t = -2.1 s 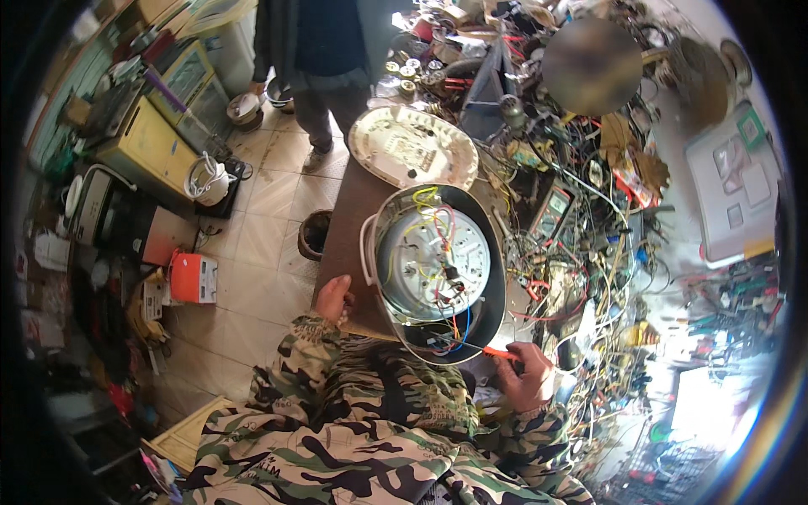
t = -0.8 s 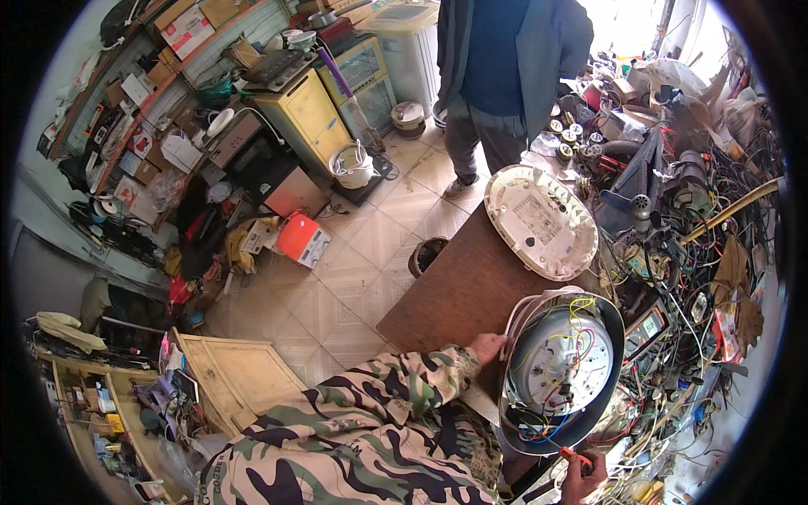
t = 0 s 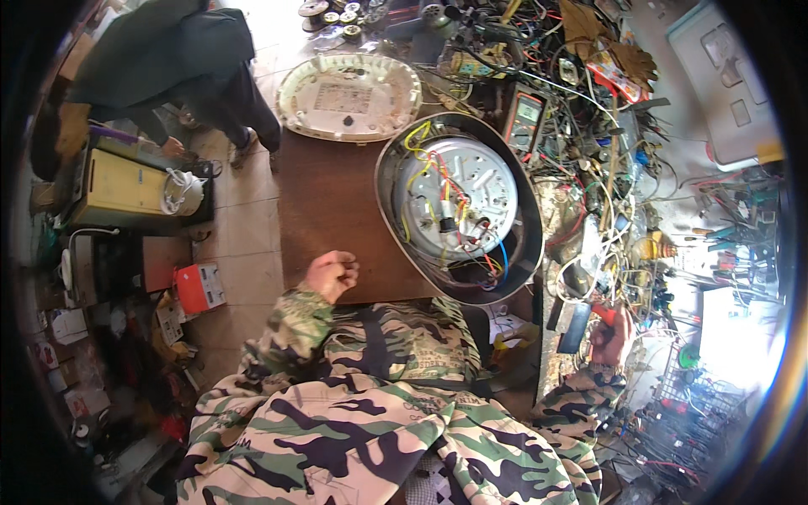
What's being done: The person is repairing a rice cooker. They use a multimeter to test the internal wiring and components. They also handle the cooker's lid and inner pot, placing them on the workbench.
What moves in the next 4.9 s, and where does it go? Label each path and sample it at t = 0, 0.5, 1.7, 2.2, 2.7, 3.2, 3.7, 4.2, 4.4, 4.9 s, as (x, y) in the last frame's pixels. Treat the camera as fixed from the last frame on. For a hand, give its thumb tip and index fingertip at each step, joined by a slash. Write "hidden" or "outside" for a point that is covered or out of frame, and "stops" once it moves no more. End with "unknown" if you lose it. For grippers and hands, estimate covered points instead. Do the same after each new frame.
orange-handled screwdriver: (601, 311) (559, 266) (538, 226) hidden hidden hidden hidden hidden hidden hidden
white round rice cooker with metal lid: (182, 192) (182, 192) (182, 192) (182, 192) (182, 192) (296, 216) (330, 237) (335, 237) (333, 237) (331, 251)
white power cord with plug: (178, 189) (178, 189) (178, 189) (178, 189) (178, 189) (178, 189) (269, 229) (190, 239) (151, 209) (339, 123)
left hand: (344, 269)/(349, 258) (331, 207)/(335, 190) (408, 118)/(419, 118) (290, 230)/(292, 218) (158, 252)/(169, 251) (256, 258)/(246, 237) (282, 284)/(259, 254) (288, 276)/(261, 255) (289, 278)/(261, 256) (277, 289)/(263, 264)
right hand: (622, 307)/(613, 308) (565, 277)/(560, 272) (535, 238)/(545, 232) (565, 237)/(574, 228) (300, 198)/(312, 155) (334, 225)/(337, 207) (340, 278)/(319, 245) (354, 222)/(349, 176) (678, 59)/(633, 30) (567, 82)/(567, 84)

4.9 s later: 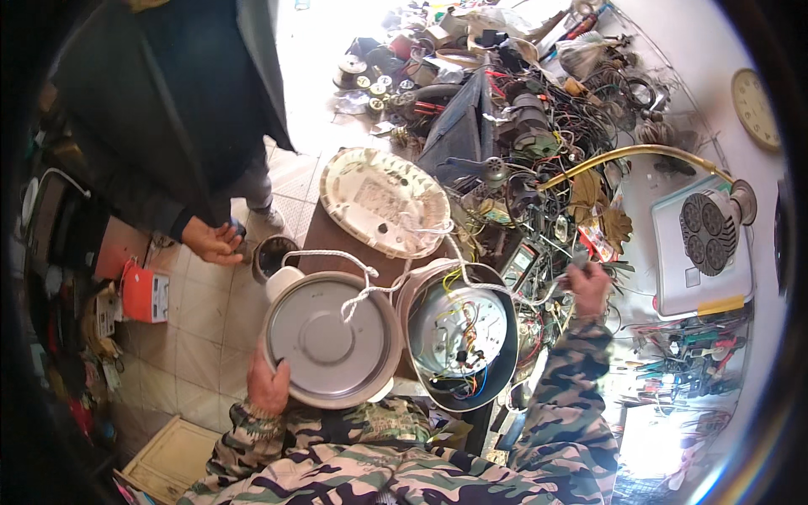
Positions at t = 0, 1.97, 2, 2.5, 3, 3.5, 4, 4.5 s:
white round rice cooker with metal lid: (331, 338) (333, 333) (333, 333) (330, 336) (332, 337) (329, 339) (312, 332) (317, 340)
white power cord with plug: (423, 265) (384, 243) (384, 243) (384, 244) (384, 253) (367, 241) stops
left hand: (284, 365)/(271, 335) (275, 371)/(263, 342) (274, 371)/(263, 341) (274, 373)/(261, 345) (280, 371)/(264, 343) (297, 366)/(265, 338) (269, 371)/(265, 354) (279, 326)/(260, 289)
right hand: (572, 264)/(571, 263) (484, 234)/(495, 236) (484, 234)/(496, 236) (481, 234)/(494, 232) (488, 229)/(498, 228) (503, 257)/(507, 246) (436, 366)/(434, 370) (384, 385)/(388, 379)

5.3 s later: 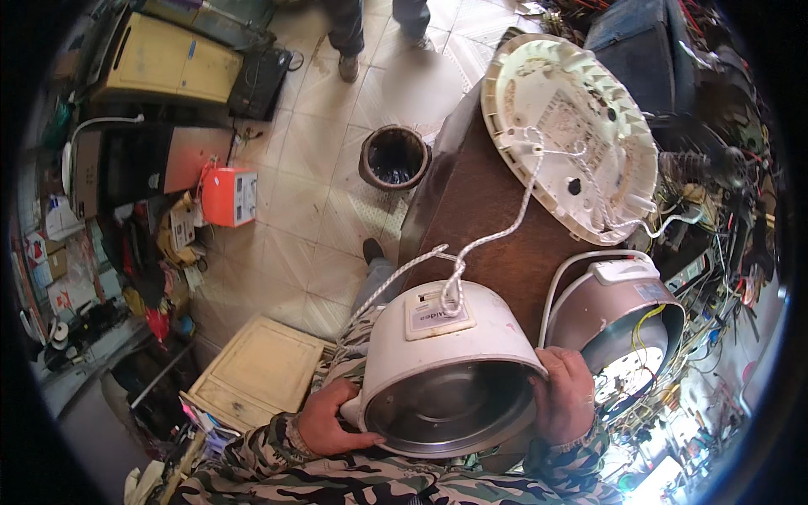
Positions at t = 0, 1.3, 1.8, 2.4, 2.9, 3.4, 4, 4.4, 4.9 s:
white round rice cooker with metal lid: (449, 369) (457, 355) (463, 355) (470, 354) (478, 372) stops
white power cord with plug: (529, 196) (529, 196) (529, 196) (529, 196) (529, 196) (518, 173) (554, 196) hidden outside
left hand: (379, 438)/(366, 399) (426, 311)/(429, 297) (436, 308)/(438, 292) (436, 307)/(437, 292) (339, 296)/(341, 291) (327, 363)/(326, 353) (338, 360)/(338, 347) (346, 374)/(348, 353) (393, 417)/(356, 351)
right hand: (535, 379)/(542, 352) (699, 348)/(698, 354) (670, 301)/(674, 305) (675, 315)/(681, 314) (699, 291)/(696, 291) (672, 208)/(676, 217) (695, 255)/(704, 232) unknown

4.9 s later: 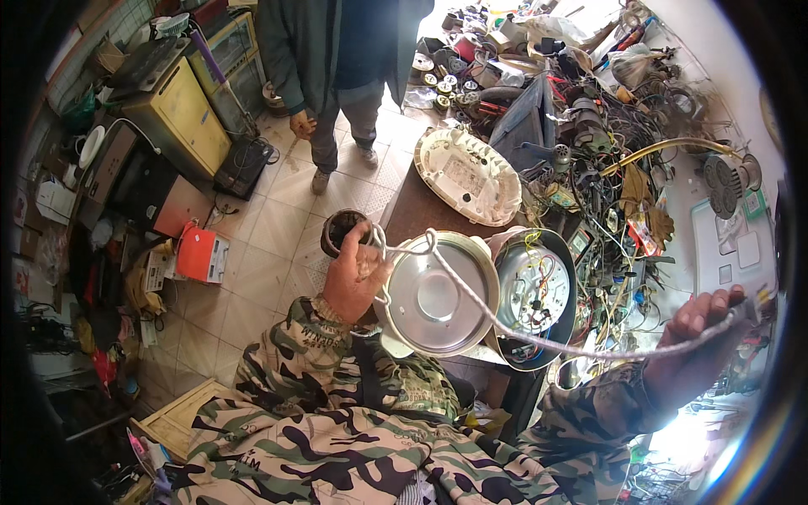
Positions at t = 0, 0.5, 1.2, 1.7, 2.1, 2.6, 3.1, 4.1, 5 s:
white round rice cooker with metal lid: (436, 294) (433, 295) (426, 263) (427, 251) stops
white power cord with plug: (448, 271) (406, 338) (375, 279) (414, 238) (428, 225) (414, 220) (407, 230) (401, 227) (401, 227)
left hand: (390, 273)/(369, 229) (384, 343)/(382, 339) (358, 264)/(360, 273) (350, 240)/(349, 243) (417, 264)/(414, 244) (385, 257)/(378, 238) (342, 319)/(333, 293) (380, 310)/(351, 297) (408, 301)/(384, 285)
right hand: (736, 325)/(728, 291) (550, 308)/(546, 307) (480, 289)/(481, 287) (546, 187)/(543, 197) (472, 184)/(480, 177) (505, 287)/(506, 283) (460, 378)/(461, 375) (571, 335)/(571, 330) (554, 329)/(552, 325)

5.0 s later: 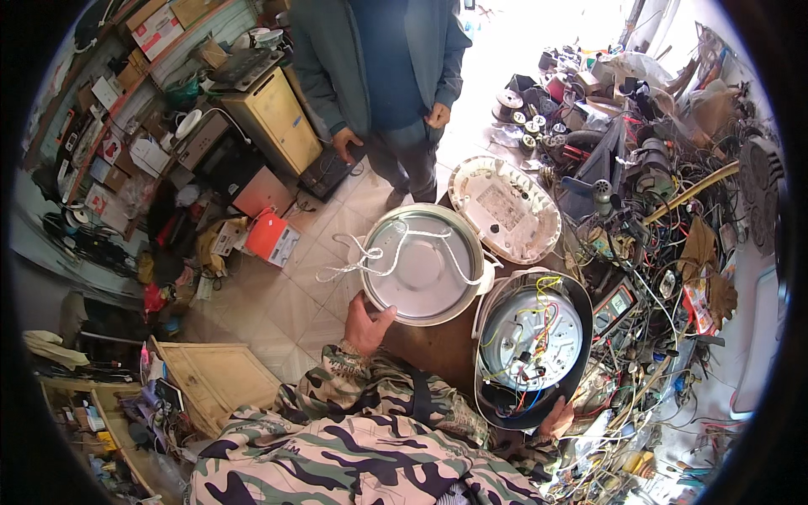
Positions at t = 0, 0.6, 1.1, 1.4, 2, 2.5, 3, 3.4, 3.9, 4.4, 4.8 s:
left hand: (393, 308)/(380, 289) (384, 320)/(378, 307) (444, 372)/(441, 354) (467, 376)/(457, 366) (477, 374)/(468, 372) (457, 352)/(461, 350) (477, 385)/(478, 382) (475, 338)/(471, 300) (473, 327)/(461, 308) (464, 315)/(445, 324) (469, 325)/(454, 336)
right hand: (563, 397)/(565, 392) (559, 398)/(561, 401) (554, 399)/(554, 404) (553, 397)/(556, 402) (551, 399)/(559, 396) (547, 399)/(553, 394) (547, 401)/(558, 393) (550, 404)/(560, 395) (547, 401)/(559, 393) (550, 403)/(561, 397) (551, 397)/(564, 389)

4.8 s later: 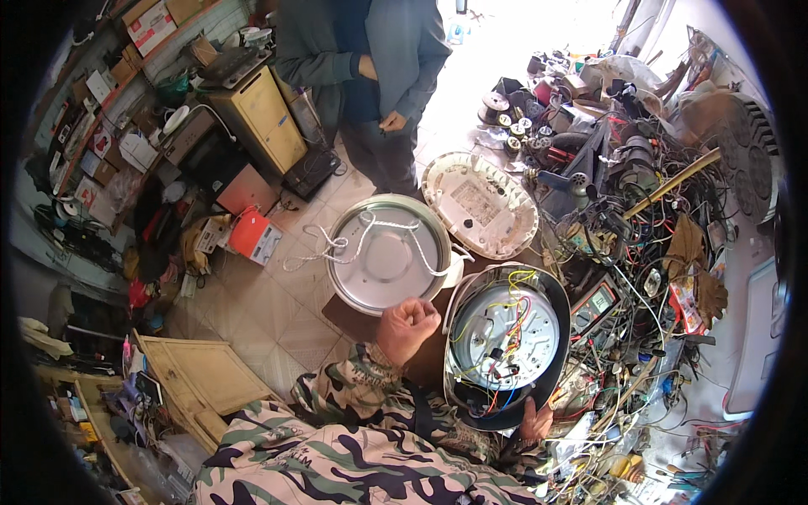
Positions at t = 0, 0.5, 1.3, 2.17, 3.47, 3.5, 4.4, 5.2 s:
left hand: (435, 319)/(419, 329) (440, 320)/(424, 331) (446, 364)/(430, 370) (442, 366)/(432, 371) (446, 369)/(440, 364) (447, 369)/(441, 364) (442, 368)/(436, 363) (431, 366)/(419, 363)

